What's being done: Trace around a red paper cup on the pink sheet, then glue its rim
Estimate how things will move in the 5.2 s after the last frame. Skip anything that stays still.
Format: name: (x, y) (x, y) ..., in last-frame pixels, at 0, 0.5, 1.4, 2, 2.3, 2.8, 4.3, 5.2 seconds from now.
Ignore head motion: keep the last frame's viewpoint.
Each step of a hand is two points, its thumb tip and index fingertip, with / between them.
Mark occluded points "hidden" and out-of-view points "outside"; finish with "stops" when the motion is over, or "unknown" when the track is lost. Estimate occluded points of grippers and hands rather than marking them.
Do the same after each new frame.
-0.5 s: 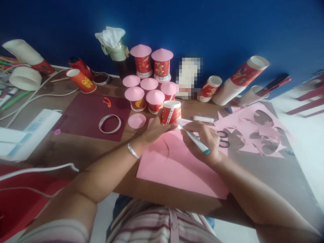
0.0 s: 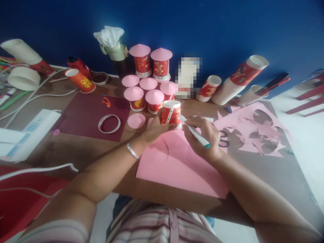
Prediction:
white marker with teal end: (196, 134) (194, 135) (194, 137) (195, 134) (191, 136) (188, 139) (188, 138) (191, 136)
right hand: (186, 126)/(185, 126) (184, 127)/(184, 129) (184, 129)/(182, 130) (186, 125)/(184, 127) (183, 128)/(180, 130) (181, 132)/(179, 133) (180, 131)/(177, 130) (183, 129)/(180, 129)

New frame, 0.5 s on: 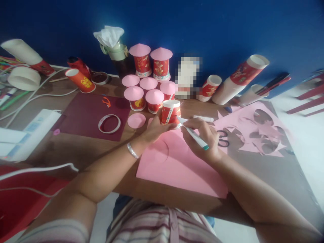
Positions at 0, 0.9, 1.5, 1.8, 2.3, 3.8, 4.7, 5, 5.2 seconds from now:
white marker with teal end: (194, 135) (194, 137) (195, 133) (191, 136) (188, 139) (188, 137) (191, 136) (190, 135) (189, 137)
right hand: (184, 127)/(184, 129) (184, 129)/(183, 130) (186, 125)/(184, 127) (183, 128)/(181, 129) (181, 131)/(179, 132) (180, 130)/(177, 130) (183, 129)/(180, 129) (183, 128)/(180, 128) (182, 129)/(178, 130)

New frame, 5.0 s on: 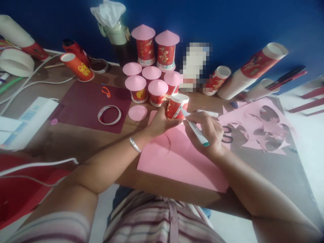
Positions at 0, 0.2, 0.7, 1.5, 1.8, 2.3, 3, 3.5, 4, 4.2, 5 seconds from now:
white marker with teal end: (196, 129) (194, 131) (191, 134) (196, 131) (195, 131) (190, 133) (194, 132) (191, 131) (189, 134) (192, 134) (187, 137)
right hand: (188, 121)/(186, 121) (186, 123)/(183, 123) (184, 126)/(181, 125) (188, 123)/(184, 121) (187, 123)/(183, 120) (184, 127)/(179, 124) (186, 124)/(182, 121) (184, 125)/(179, 122) (183, 128)/(179, 126) (185, 127)/(181, 125) (183, 129)/(178, 129)

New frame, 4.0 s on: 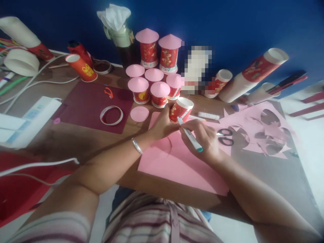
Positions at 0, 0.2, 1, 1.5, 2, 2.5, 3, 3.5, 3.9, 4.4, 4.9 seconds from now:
white marker with teal end: (190, 136) (194, 136) (188, 139) (195, 137) (205, 133) (203, 131) (201, 131) (201, 132) stops
left hand: (188, 125)/(178, 106) (185, 125)/(178, 106) (188, 123)/(177, 105) (188, 121)/(177, 105) (183, 117)/(181, 106) (186, 120)/(182, 109) stops
right hand: (185, 130)/(181, 128) (187, 129)/(183, 127) (185, 131)/(180, 130) (188, 129)/(185, 128) (194, 123)/(194, 123) (193, 125)/(189, 121) (192, 125)/(187, 122) (192, 126)/(188, 123) (191, 128)/(188, 126) (192, 126)/(189, 124) (192, 125)/(189, 125)

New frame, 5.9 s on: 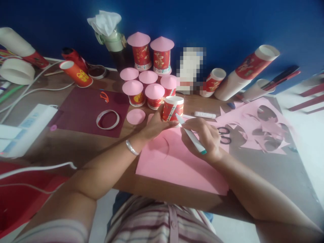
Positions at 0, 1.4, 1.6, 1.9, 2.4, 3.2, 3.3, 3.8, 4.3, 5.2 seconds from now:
white marker with teal end: (192, 136) (192, 134) (192, 135) (189, 137) (189, 134) (188, 134) (189, 135) (186, 137) stops

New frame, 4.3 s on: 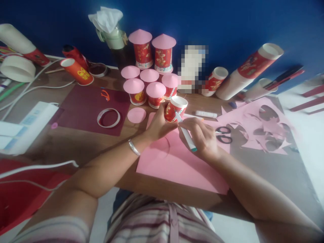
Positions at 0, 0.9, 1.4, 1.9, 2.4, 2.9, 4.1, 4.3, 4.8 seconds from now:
red paper cup with white strip: (176, 109) (173, 107) (176, 109) (177, 110) (175, 109) (174, 108) (174, 108) (174, 108) (169, 104)
white marker with teal end: (186, 134) (186, 135) (185, 136) (184, 134) (184, 137) (185, 138) (182, 136) (182, 136) (191, 128)
left hand: (182, 123)/(173, 105) (178, 120)/(170, 105) (183, 124)/(173, 105) (183, 124)/(173, 106) (182, 122)/(171, 104) (178, 120)/(171, 106) (182, 121)/(170, 106) (181, 121)/(170, 105) (178, 114)/(169, 102)

